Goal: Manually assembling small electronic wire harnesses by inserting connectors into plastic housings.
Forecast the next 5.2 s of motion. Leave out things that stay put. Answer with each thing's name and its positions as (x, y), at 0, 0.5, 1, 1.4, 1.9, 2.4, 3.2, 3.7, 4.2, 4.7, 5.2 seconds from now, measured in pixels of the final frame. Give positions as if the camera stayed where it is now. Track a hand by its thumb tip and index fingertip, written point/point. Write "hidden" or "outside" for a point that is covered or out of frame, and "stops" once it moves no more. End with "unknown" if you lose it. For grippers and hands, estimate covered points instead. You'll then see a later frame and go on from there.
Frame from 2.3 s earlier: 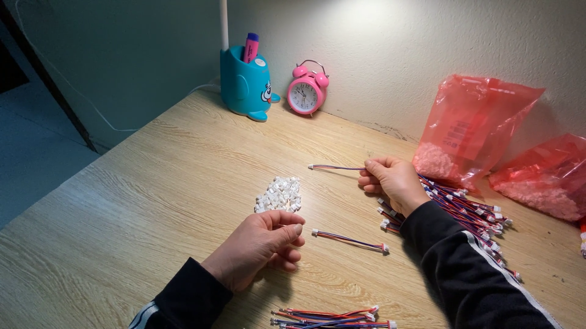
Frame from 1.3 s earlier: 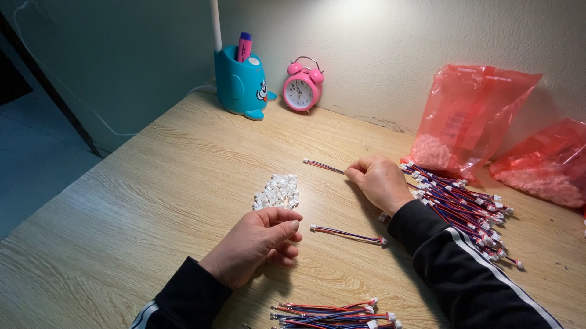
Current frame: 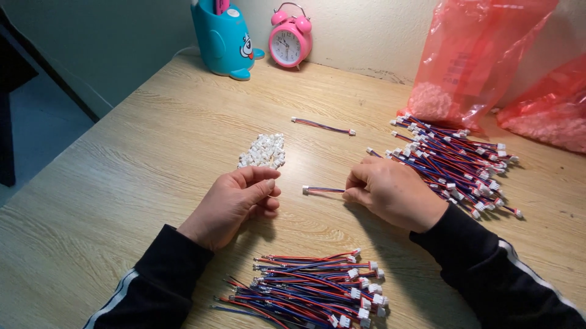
red-blue wire harness with white plugs: (337, 191) (379, 212) (402, 252) stops
red-blue wire harness with white plugs: hidden hidden (322, 257) (335, 252) (325, 209) (330, 204) (333, 196) (312, 201) (309, 193) (302, 195) (303, 194)
left hand: (274, 181)/(279, 176) (266, 193)/(271, 183) (296, 244)/(302, 233) (316, 283)/(309, 280) (321, 226)/(312, 191) (324, 206)/(329, 207) (296, 201)/(298, 207) (299, 202)/(301, 206) (295, 194)/(297, 190) (294, 192)/(295, 194) (293, 192)/(293, 195)
right hand: (345, 195)/(354, 194) (384, 207)/(389, 204) (351, 250)/(352, 251) (370, 243)/(365, 248) (368, 210)/(366, 212) (350, 190)/(340, 201) (370, 188)/(374, 204) (324, 197)/(325, 188) (312, 200)/(312, 204) (306, 198)/(305, 205) (309, 194)/(310, 201)

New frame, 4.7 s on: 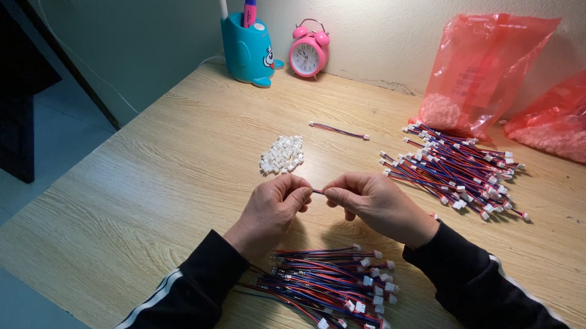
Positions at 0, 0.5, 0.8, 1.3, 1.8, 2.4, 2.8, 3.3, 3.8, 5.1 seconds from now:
red-blue wire harness with white plugs: (320, 192) (322, 190) (321, 191) (319, 189) (319, 186) (322, 193) (319, 192) (317, 196) (333, 179) (322, 194)
left hand: (312, 189)/(313, 191) (313, 186)/(313, 190) (314, 189)/(314, 192) (317, 187)/(317, 188) (316, 189)/(317, 187) (318, 190)/(319, 192) (312, 186)/(313, 190) (308, 192)/(309, 201) (283, 170)/(283, 166) (298, 185)/(305, 186)
right hand: (323, 194)/(322, 201) (327, 191)/(327, 197) (326, 191)/(323, 193) (323, 189)/(320, 189) (325, 188)/(323, 189) (329, 194)/(325, 195) (325, 194)/(323, 197) (320, 196)/(323, 205) (342, 183)/(339, 187) (329, 197)/(328, 200)

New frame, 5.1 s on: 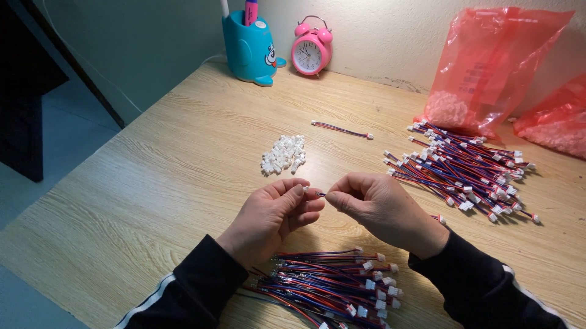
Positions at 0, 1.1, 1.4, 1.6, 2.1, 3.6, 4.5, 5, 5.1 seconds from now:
red-blue wire harness with white plugs: (325, 195) (323, 196) (323, 197) (324, 197) (324, 199) (321, 199) (419, 199) stops
small white connector housing: (305, 189) (314, 195) (314, 195) (316, 196) (318, 197) (318, 198) (352, 191) stops
red-blue wire harness with white plugs: hidden hidden hidden hidden hidden hidden (326, 251) (339, 235) (345, 225)
left hand: (301, 186)/(309, 186) (307, 190)/(316, 192) (310, 190)/(316, 192) (310, 191)/(317, 193) (314, 192)/(319, 195) (317, 193)/(320, 201) (322, 217)/(328, 212) (328, 226)/(332, 221) (332, 219)/(335, 213)
right hand: (333, 197)/(331, 201) (334, 201)/(332, 202) (334, 201)/(333, 204) (334, 201)/(334, 205) (334, 201)/(335, 206) (328, 197)/(326, 205) (358, 236)/(358, 238) (359, 238)/(363, 234) (361, 229)/(365, 224)

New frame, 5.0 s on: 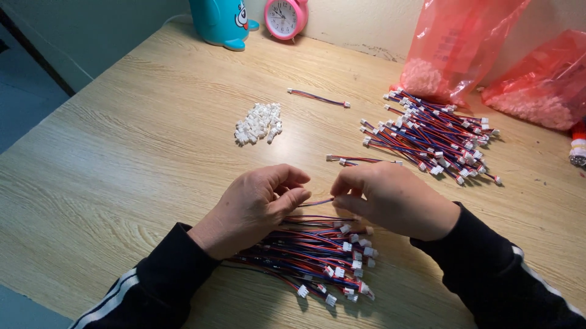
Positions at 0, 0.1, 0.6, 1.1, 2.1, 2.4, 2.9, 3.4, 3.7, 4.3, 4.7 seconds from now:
red-blue wire harness with white plugs: (317, 202) (322, 191) (333, 179) (326, 160) (308, 161) (306, 159) (307, 163) (303, 158) (303, 156) (305, 160) (304, 165)
left hand: (305, 193)/(310, 188) (309, 186)/(313, 180) (330, 183)/(329, 194) (291, 162)/(297, 166) (300, 161)/(300, 158) (298, 157)/(297, 159) (298, 160)/(299, 161) (298, 157)/(299, 158) (296, 155)/(297, 154) (298, 159)/(301, 162) (301, 162)/(301, 169)
right hand: (336, 205)/(340, 201) (338, 196)/(342, 191) (337, 188)/(335, 174) (362, 167)/(361, 169) (318, 165)/(317, 173) (313, 163)/(312, 168) (313, 167)/(309, 170) (308, 162)/(305, 161) (311, 160)/(308, 159) (309, 163)/(307, 163) (309, 168)/(307, 169)

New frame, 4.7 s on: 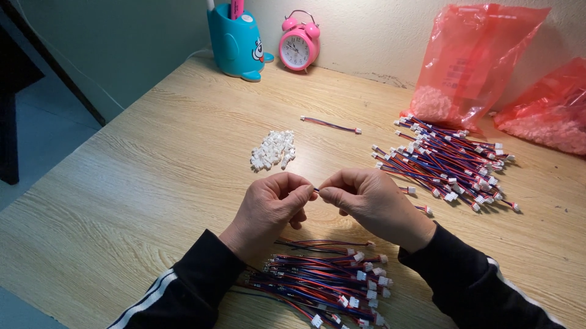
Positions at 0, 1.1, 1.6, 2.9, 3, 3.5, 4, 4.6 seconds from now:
left hand: (314, 187)/(314, 194) (310, 184)/(313, 187) (309, 182)/(310, 183) (277, 175)/(277, 167) (284, 174)/(282, 165) (289, 175)/(287, 175) (304, 190)/(308, 190) (307, 191)/(314, 191)
right hand: (321, 193)/(319, 194) (322, 185)/(317, 189) (320, 189)/(318, 193) (328, 191)/(326, 195) (327, 192)/(325, 196) (331, 189)/(329, 195) (329, 195)/(329, 203) (326, 198)/(327, 208)

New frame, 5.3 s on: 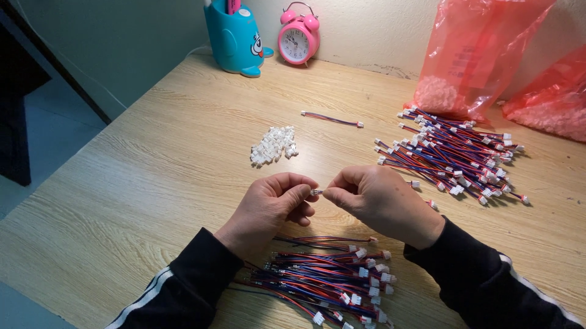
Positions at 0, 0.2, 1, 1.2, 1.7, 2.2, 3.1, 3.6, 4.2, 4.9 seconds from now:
red-blue wire harness with white plugs: (320, 192) (320, 193) (318, 191) (319, 189) (319, 192) (318, 189) (327, 175) (364, 184) stops
small white connector housing: (313, 192) (313, 193) (313, 190) (313, 189) (316, 191) (314, 189) (320, 175) (344, 181) stops
red-blue wire harness with white plugs: (325, 239) (325, 239) (325, 239) (325, 239) (325, 239) (325, 239) (325, 239) (325, 239) (338, 239) (352, 201)
left hand: (309, 186)/(317, 185) (310, 187)/(317, 186) (310, 186)/(316, 183) (309, 184)/(314, 183) (315, 191)/(317, 190) (312, 187)/(314, 189) (301, 175)/(305, 171) (296, 180)/(302, 176) (331, 220)/(330, 218) (337, 197)/(334, 175)
right hand: (332, 193)/(333, 201) (331, 194)/(330, 201) (327, 194)/(328, 201) (328, 191)/(328, 198) (323, 194)/(323, 201) (323, 191)/(322, 197) (335, 177)/(332, 184) (347, 232)/(354, 228) (364, 235)/(376, 236) (370, 205)/(372, 200)

